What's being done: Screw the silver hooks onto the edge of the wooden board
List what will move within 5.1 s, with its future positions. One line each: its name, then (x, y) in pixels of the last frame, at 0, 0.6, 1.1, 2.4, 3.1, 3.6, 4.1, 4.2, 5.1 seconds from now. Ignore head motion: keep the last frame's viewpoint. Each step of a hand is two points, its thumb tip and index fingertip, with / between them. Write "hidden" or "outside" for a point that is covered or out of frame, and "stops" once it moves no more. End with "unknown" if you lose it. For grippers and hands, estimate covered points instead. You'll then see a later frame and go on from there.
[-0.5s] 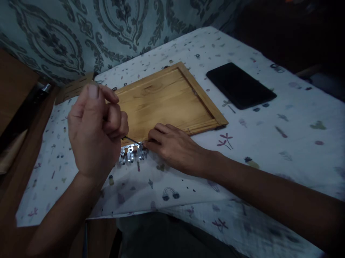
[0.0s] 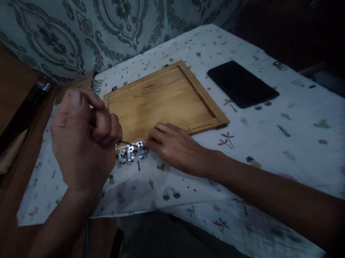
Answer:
yellow and black screwdriver: (120, 140) (124, 140) (120, 139) (135, 144) (120, 135) (125, 138) (121, 135) (120, 138) (125, 136)
left hand: (78, 90)/(99, 111) (88, 94)/(106, 112) (118, 96)/(130, 100) (110, 91)/(127, 109) (65, 79)/(100, 105) (82, 86)/(109, 108) (101, 85)/(121, 102) (100, 87)/(119, 101) (84, 78)/(106, 103)

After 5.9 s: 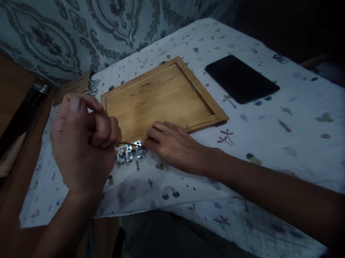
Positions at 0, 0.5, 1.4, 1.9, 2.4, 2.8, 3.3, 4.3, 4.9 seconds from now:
yellow and black screwdriver: (122, 143) (126, 144) (117, 141) (119, 140) (125, 140) (128, 141) (121, 136) (131, 140) (125, 148)
left hand: (81, 96)/(99, 112) (99, 98)/(114, 111) (84, 95)/(97, 104) (94, 93)/(104, 106) (104, 95)/(116, 106) (126, 103)/(132, 106) (94, 81)/(113, 100) (112, 84)/(127, 101) (91, 97)/(105, 113)

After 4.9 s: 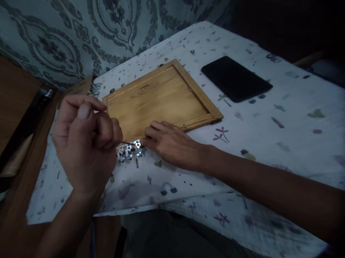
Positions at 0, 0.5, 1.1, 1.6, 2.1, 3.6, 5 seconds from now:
yellow and black screwdriver: (122, 143) (125, 142) (126, 142) (124, 138) (126, 138) (126, 137) (107, 137)
left hand: (92, 98)/(104, 111) (96, 106)/(107, 114) (115, 117)/(122, 110) (100, 92)/(112, 106) (92, 85)/(116, 104) (97, 96)/(110, 109) (100, 97)/(110, 111)

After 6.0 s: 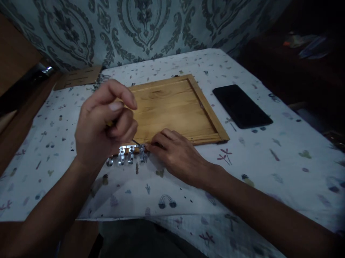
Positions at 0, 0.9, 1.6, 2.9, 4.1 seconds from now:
yellow and black screwdriver: (133, 140) (135, 143) (140, 146) hidden (95, 133)
left hand: (128, 102)/(137, 110) (127, 106)/(138, 112) (129, 104)/(146, 113) (153, 123)/(163, 125) (139, 147)/(143, 149)

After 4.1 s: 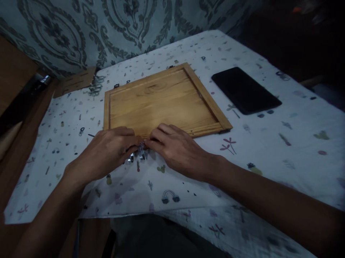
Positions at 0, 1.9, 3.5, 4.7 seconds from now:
yellow and black screwdriver: (92, 135) (79, 124) hidden (95, 123)
left hand: (137, 146)/(142, 147) (38, 49)/(83, 101) unknown

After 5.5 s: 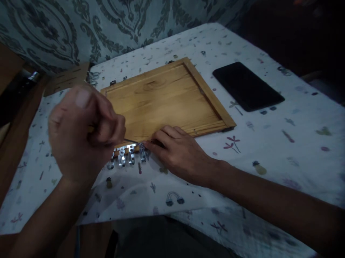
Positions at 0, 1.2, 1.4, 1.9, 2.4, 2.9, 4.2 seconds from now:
yellow and black screwdriver: (124, 139) (118, 135) (128, 142) (142, 147) (143, 147) hidden (130, 144)
left hand: (101, 87)/(115, 121) (113, 86)/(138, 122) (116, 90)/(138, 106) (126, 103)/(137, 115) (144, 104)/(144, 113) (150, 112)/(155, 120) (110, 112)/(108, 106)

